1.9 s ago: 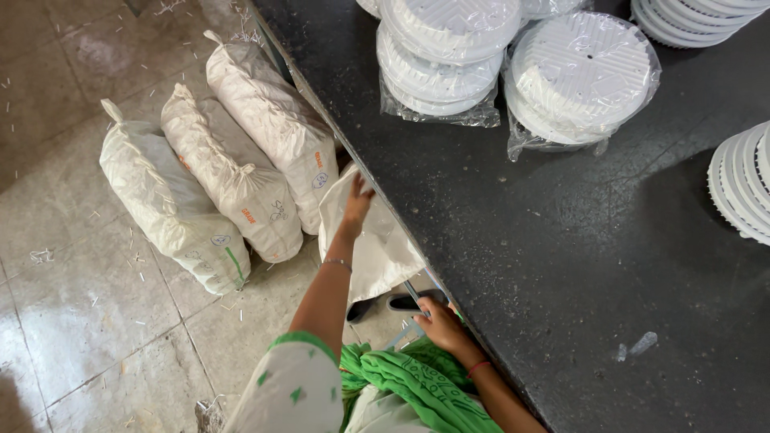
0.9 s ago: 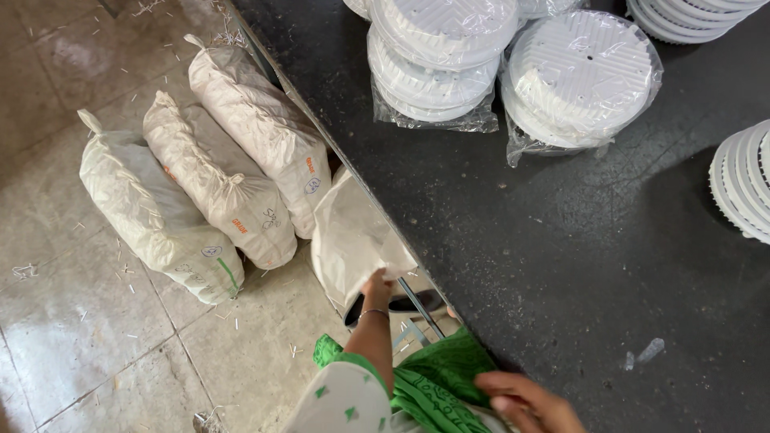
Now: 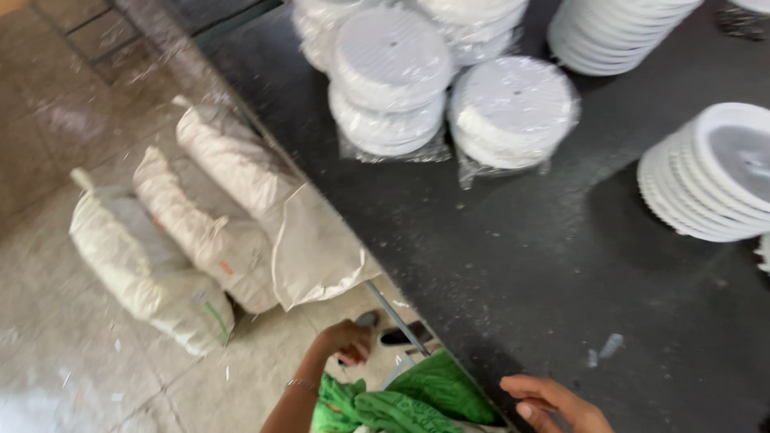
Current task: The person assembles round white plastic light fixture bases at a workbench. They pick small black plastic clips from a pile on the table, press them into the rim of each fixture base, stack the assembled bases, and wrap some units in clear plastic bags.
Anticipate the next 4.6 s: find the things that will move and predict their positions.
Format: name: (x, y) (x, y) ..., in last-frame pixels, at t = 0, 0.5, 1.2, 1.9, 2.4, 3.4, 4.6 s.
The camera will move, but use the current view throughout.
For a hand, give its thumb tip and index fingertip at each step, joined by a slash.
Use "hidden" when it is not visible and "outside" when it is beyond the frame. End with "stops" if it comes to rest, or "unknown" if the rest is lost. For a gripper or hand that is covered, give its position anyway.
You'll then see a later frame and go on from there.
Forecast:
round white fixture base: (516, 99) (516, 99) (550, 132) (583, 312) (569, 308) (561, 308) (630, 369)
round white fixture base: (509, 135) (509, 135) (562, 226) (631, 344) (599, 321) (608, 330) hidden
clear plastic bag: (514, 108) (514, 108) (543, 137) (583, 312) (574, 312) (575, 314) (626, 361)
left hand: (380, 328)/(377, 342) (484, 111)/(468, 132) (513, 129)/(491, 116) (565, 273)/(557, 238) (587, 309)/(597, 276) (550, 302)/(555, 302) (750, 366)/(738, 354)
right hand: (521, 402)/(511, 382) (551, 414)/(537, 388) (573, 431)/(557, 404) (720, 363)/(673, 301) (605, 323)/(608, 291) (639, 339)/(646, 333) (724, 418)/(744, 379)

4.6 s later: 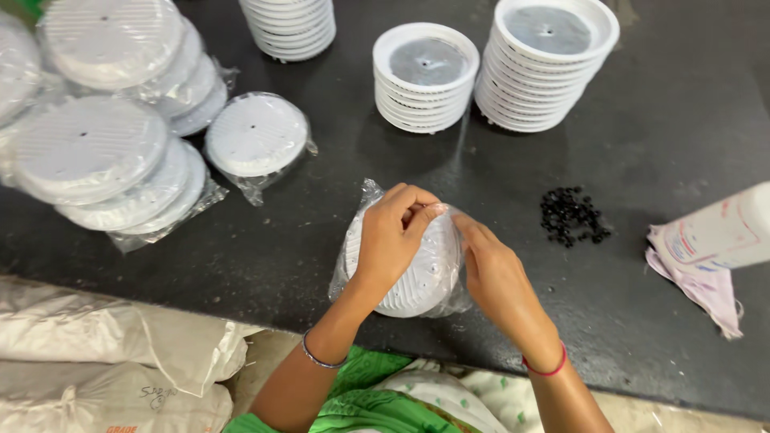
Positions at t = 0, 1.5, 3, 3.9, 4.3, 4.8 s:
open white woven sack: (190, 349) (190, 349) (190, 349) (174, 331) (185, 345) (185, 345)
round white fixture base: (407, 259) (414, 246) (451, 215) (456, 217) (442, 219) (435, 206)
round white fixture base: hidden hidden (449, 256) (448, 259) (432, 260) (419, 242)
clear plastic bag: (403, 255) (428, 249) (264, 276) hidden hidden hidden
pair of round white fixture bases: (256, 135) (256, 135) (256, 135) (256, 135) (256, 135) (292, 159)
clear plastic bag: (257, 143) (257, 143) (257, 143) (257, 143) (257, 143) (292, 164)
left hand: (440, 207)/(432, 204) (355, 213)/(351, 212) (230, 298)/(233, 280) (112, 341)/(81, 337) (253, 194)/(234, 193) (313, 206)/(313, 211)
right hand: (463, 247)/(455, 215) (496, 230)/(489, 218) (512, 222)/(509, 225) (519, 227)/(515, 232) (505, 236)/(500, 235) (485, 235)/(481, 226)

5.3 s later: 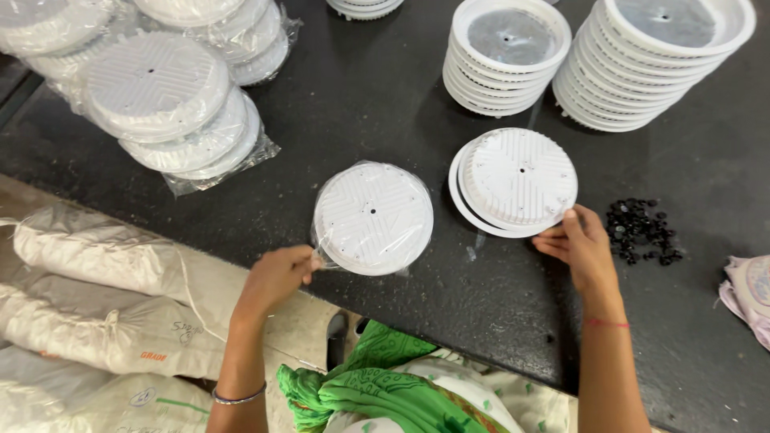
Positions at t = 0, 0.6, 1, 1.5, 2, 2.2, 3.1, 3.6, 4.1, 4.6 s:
pair of round white fixture bases: (373, 218) (373, 220) (374, 218) (387, 213) (387, 245) (381, 251) (358, 238) (366, 241) (378, 241) (386, 241)
clear plastic bag: (369, 221) (372, 223) (371, 223) (387, 216) (386, 246) (380, 251) (363, 239) (367, 241) (387, 242) (397, 241)
left hand: (313, 259)/(317, 259) (336, 205)/(314, 182) (323, 208)/(308, 190) (345, 213)/(324, 173) (393, 246)/(385, 207) (382, 243)/(380, 224) (358, 205)/(357, 201) (393, 232)/(389, 228) (404, 219)/(391, 201) (314, 213)/(299, 202)
right hand: (570, 214)/(566, 208) (519, 240)/(542, 224) (436, 227)/(423, 220) (437, 239)/(442, 195) (415, 255)/(408, 210) (403, 253)/(397, 229) (438, 245)/(426, 233) (431, 260)/(422, 216) (416, 290)/(458, 211) (463, 256)/(465, 244)

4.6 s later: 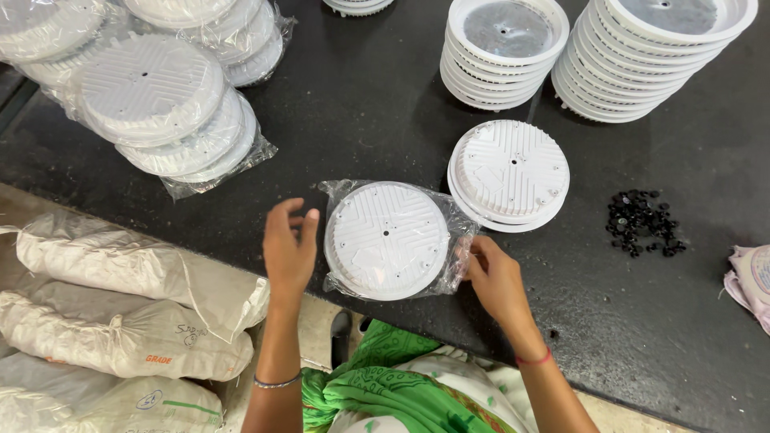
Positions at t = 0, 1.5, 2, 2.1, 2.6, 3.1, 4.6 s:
pair of round white fixture bases: (386, 239) (381, 232) (375, 235) (384, 216) (382, 144) stops
clear plastic bag: (397, 239) (332, 231) (270, 250) (280, 263) (292, 270) (201, 294) hidden
left hand: (313, 214)/(298, 202) (257, 198)/(270, 200) (162, 201)/(177, 207) (209, 210)/(200, 200) (253, 281)/(252, 268) (159, 317)/(155, 315) (456, 169)/(449, 147)
right hand: (464, 253)/(466, 240) (441, 241)/(437, 247) (437, 233)/(433, 239) (443, 225)/(439, 232) (426, 173)/(418, 176) (433, 166)/(421, 173) (580, 175)/(597, 167)

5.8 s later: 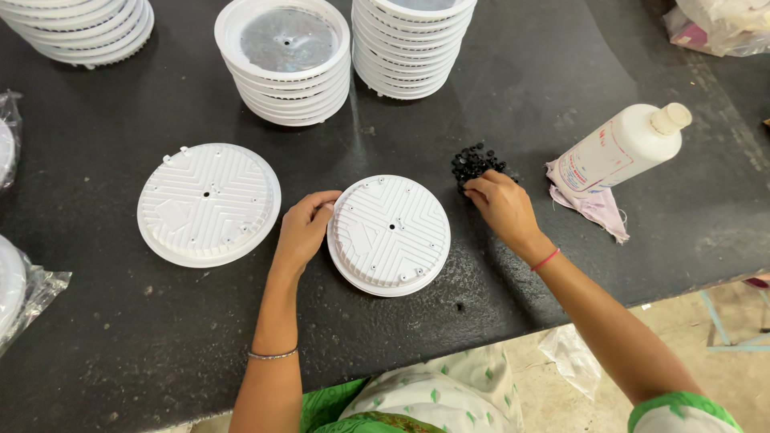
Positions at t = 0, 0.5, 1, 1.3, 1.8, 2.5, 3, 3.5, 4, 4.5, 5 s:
round white fixture base: (391, 231) (391, 231) (391, 231) (392, 231) (389, 231) (390, 231) (392, 232) (392, 232) (396, 231) (434, 218) (365, 182)
small black plastic clip: hidden (454, 204) (464, 212) (460, 209) (390, 228) (388, 229) (392, 227) (394, 227) (396, 228) (435, 215) (359, 184)
left hand: (329, 207)/(339, 196) (331, 200)/(340, 195) (327, 196)/(339, 197) (328, 197)/(337, 196) (334, 204)/(336, 194) (335, 206)/(338, 194) (335, 205)/(336, 194) (329, 206)/(329, 191) (326, 196)/(330, 186) (375, 208)/(360, 178) (265, 183)/(305, 150)
right hand: (470, 193)/(468, 186) (459, 205)/(457, 196) (471, 215)/(469, 202) (460, 211)/(463, 201) (399, 230)/(388, 221) (398, 234)/(388, 221) (397, 232)/(371, 171) (394, 224)/(367, 173) (444, 205)/(451, 187) (508, 201)/(473, 200) (472, 142)/(427, 118)

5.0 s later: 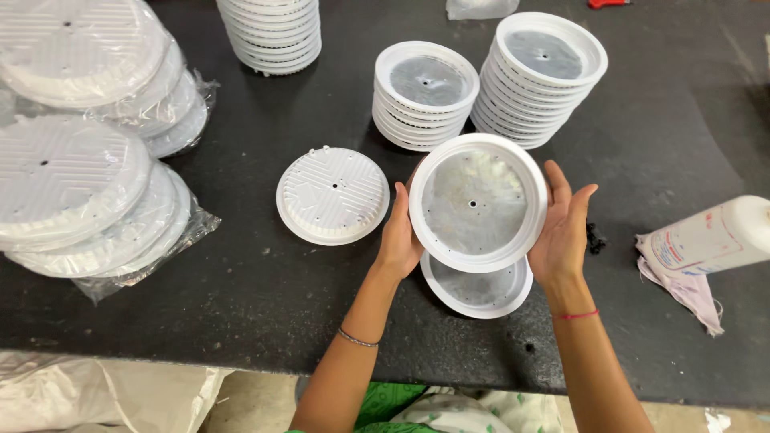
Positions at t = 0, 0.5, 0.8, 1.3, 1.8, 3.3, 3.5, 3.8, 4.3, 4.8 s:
round white fixture base: (476, 203) (446, 190) (406, 172) (397, 165) (426, 57) (428, 74) stops
round white fixture base: (476, 277) (476, 277) (476, 277) (476, 277) (476, 277) (528, 246) (501, 258) (477, 255) (463, 256) (454, 257)
small black plastic clip: (473, 203) (441, 191) (406, 174) (397, 168) (425, 64) (428, 76) (428, 76) (428, 76) (428, 76) hidden
small black plastic clip: hidden hidden hidden hidden hidden hidden hidden hidden (549, 233) (460, 251)
left hand: (397, 184)/(430, 166) (377, 178)/(394, 158) (346, 178)/(353, 149) (324, 179)/(345, 147) (313, 179)/(333, 143) (422, 197)/(449, 198) (446, 228)/(446, 216) (429, 225)/(425, 207) (429, 217)/(427, 208) (431, 218)/(428, 208)
right hand: (594, 187)/(544, 162) (560, 169)/(520, 153) (482, 220)/(484, 203) (434, 222)/(420, 209) (437, 94)/(428, 86) (540, 228)/(526, 226) (527, 225)/(521, 221) (556, 238)/(559, 233) (548, 233)/(555, 231) (467, 255)/(463, 245)

